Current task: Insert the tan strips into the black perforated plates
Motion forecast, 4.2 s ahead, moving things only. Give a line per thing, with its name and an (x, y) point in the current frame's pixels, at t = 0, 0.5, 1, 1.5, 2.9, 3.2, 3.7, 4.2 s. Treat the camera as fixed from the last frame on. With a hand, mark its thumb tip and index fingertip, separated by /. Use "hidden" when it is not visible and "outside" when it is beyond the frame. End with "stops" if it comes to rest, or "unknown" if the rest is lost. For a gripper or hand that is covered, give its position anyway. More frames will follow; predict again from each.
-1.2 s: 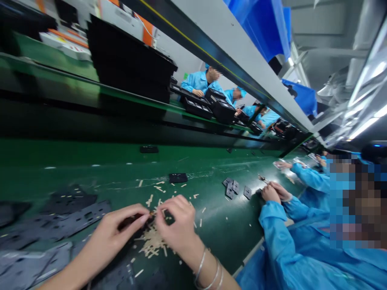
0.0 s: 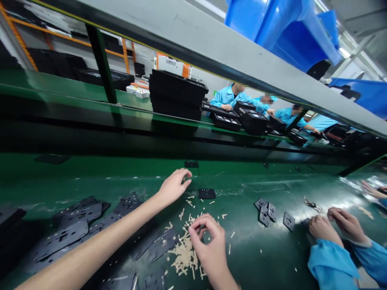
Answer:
black perforated plate: (192, 164) (192, 161) (181, 238) (178, 246) (173, 244) (173, 244) (174, 240) (177, 244)
small tan strip: (190, 228) (195, 223) (198, 219) (193, 226) (192, 225) (192, 224) (193, 222) hidden
left hand: (190, 180)/(192, 179) (194, 165)/(193, 164) (193, 229)/(182, 226) (190, 237)/(180, 235) (187, 237)/(180, 236) (187, 235)/(180, 236) (187, 232)/(180, 230) (189, 241)/(186, 229)
right hand: (194, 229)/(192, 233) (198, 226)/(197, 226) (201, 219)/(202, 222) (194, 228)/(197, 230) (191, 227)/(194, 229) (192, 227)/(195, 229) (195, 225)/(194, 225) (192, 236)/(197, 235)

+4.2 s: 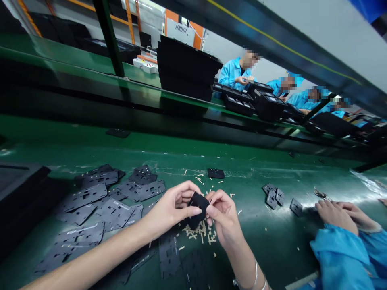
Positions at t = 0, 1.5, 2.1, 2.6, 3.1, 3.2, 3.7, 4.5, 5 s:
black perforated plate: (198, 209) (195, 181) (196, 147) stops
left hand: (203, 211)/(200, 201) (193, 187)/(198, 174) (198, 172)/(203, 163) (196, 197)/(203, 196) (201, 198)/(196, 208) (201, 198)/(196, 206) (198, 199)/(200, 210) (202, 196)/(201, 211) (199, 196)/(195, 205)
right hand: (207, 207)/(211, 207) (215, 194)/(213, 198) (234, 199)/(229, 199) (231, 203)/(228, 204) (204, 202)/(198, 204) (205, 201)/(199, 202) (204, 204)/(197, 200) (203, 199)/(200, 199) (206, 196)/(203, 197)

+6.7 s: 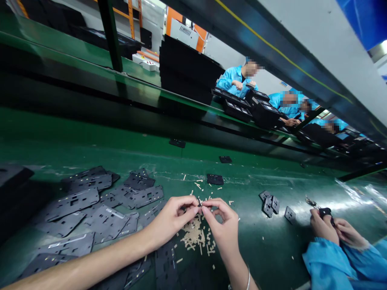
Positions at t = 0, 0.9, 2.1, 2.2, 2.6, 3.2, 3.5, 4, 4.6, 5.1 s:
black perforated plate: (177, 143) (192, 143) (193, 217) (192, 218) (192, 218) (191, 217) (191, 216) (194, 224) (194, 211) (192, 210)
small tan strip: (200, 204) (208, 204) (206, 206) (205, 207) (204, 207) (203, 206) (203, 205) hidden hidden hidden
left hand: (201, 208)/(197, 218) (191, 146)/(192, 142) (199, 211)/(193, 207) (198, 211)/(192, 208) (199, 211)/(192, 209) (198, 211)/(193, 209) (197, 210)/(192, 206) (202, 216)/(195, 210) (198, 219)/(206, 196) (199, 217)/(206, 196)
right hand: (204, 209)/(202, 206) (212, 206)/(210, 209) (207, 206)/(209, 210) (206, 207)/(208, 211) (205, 207)/(207, 211) (205, 207)/(206, 211) (203, 206)/(206, 207) (204, 213)/(208, 214) (203, 213)/(206, 215) (202, 215)/(204, 213)

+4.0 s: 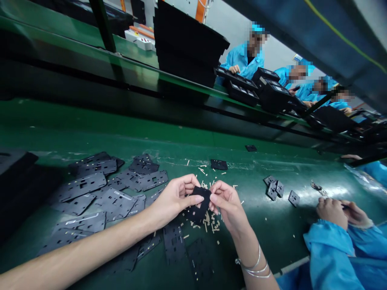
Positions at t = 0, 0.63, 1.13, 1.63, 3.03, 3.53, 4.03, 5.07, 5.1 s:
black perforated plate: (198, 205) (197, 193) (191, 192) (185, 155) (299, 151) stops
left hand: (207, 198)/(199, 192) (203, 201)/(210, 180) (204, 199)/(210, 180) (195, 160)/(200, 148) unknown
right hand: (209, 196)/(213, 196) (208, 196)/(210, 197) (206, 197)/(209, 195) (205, 192)/(206, 190) (241, 183)/(238, 183) (334, 179)/(322, 183) (239, 182)/(240, 182) (236, 189)/(232, 190) (237, 189)/(232, 190)

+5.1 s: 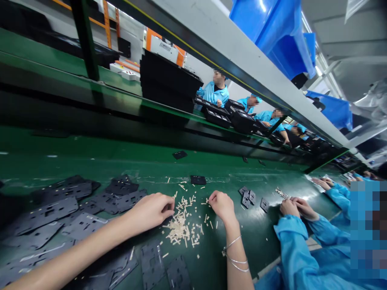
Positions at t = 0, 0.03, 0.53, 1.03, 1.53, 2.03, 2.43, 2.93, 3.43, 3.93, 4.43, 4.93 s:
black perforated plate: (50, 133) (50, 133) (50, 133) (188, 155) (258, 184) (259, 187) (258, 187) (258, 186) (220, 156) (216, 154) stops
left hand: (173, 211)/(170, 218) (173, 212)/(170, 219) (178, 191)/(176, 195) (197, 157)/(188, 159) (250, 183)/(250, 183) (247, 187)/(246, 185) (246, 185)/(245, 185) (246, 184)/(244, 185) (215, 158)/(207, 151) (194, 181)/(193, 175) (182, 214)/(187, 209) (178, 211)/(179, 208)
right hand: (214, 201)/(210, 202) (214, 201)/(210, 202) (212, 197)/(211, 199) (209, 212)/(206, 207) (257, 186)/(249, 184) (251, 183)/(250, 184) (249, 182)/(248, 184) (248, 182)/(246, 182) (242, 186)/(240, 183) (235, 188)/(231, 188) (214, 202)/(210, 204) (190, 208)/(186, 211)

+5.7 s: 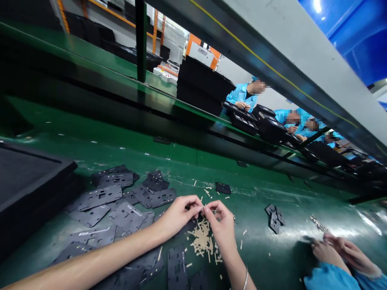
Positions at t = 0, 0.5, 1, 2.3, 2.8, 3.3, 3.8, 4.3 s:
small tan strip: (203, 206) (200, 206) (201, 203) (200, 207) (199, 215) (203, 217) stops
left hand: (204, 208)/(203, 214) (198, 208)/(202, 215) (199, 205)/(200, 211) (204, 205)/(196, 213) (203, 216)/(196, 219) (192, 191)/(188, 194) (172, 185)/(167, 168) (173, 195)/(165, 179)
right hand: (206, 207)/(205, 211) (206, 211)/(201, 211) (215, 205)/(211, 206) (208, 213)/(203, 211) (205, 222)/(200, 222) (208, 218)/(205, 222) stops

